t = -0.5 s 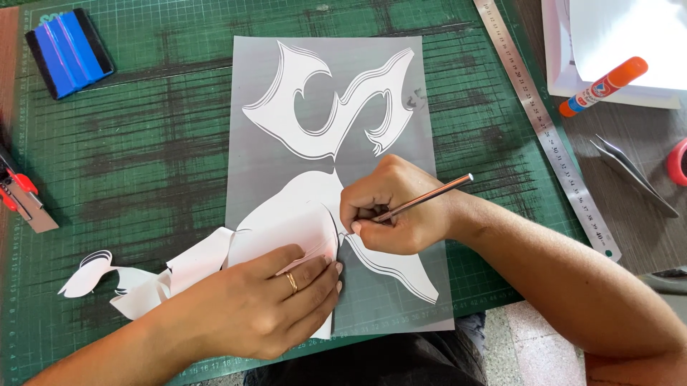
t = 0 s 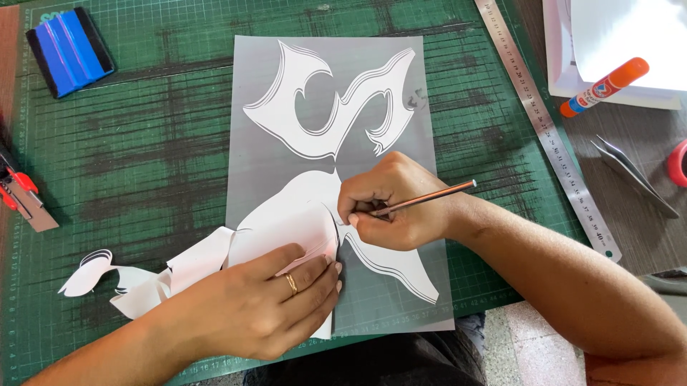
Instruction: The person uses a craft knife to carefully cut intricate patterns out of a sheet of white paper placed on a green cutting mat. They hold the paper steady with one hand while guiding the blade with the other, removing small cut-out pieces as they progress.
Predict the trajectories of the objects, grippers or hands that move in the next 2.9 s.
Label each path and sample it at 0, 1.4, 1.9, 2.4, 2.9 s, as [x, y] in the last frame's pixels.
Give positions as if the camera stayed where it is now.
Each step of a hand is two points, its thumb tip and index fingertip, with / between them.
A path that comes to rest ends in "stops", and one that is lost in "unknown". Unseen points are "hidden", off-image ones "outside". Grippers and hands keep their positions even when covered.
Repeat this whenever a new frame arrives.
craft knife with metal handle: [413, 202] [404, 190] [402, 173] stops
white paper offcut: [258, 244] [289, 265] stops
left hand: [318, 307]/[335, 287] [291, 292]/[282, 223] [277, 303]/[282, 219] stops
right hand: [361, 217]/[353, 226] [361, 210]/[355, 222] [358, 194]/[351, 206] [363, 199]/[353, 211] [366, 200]/[354, 212]

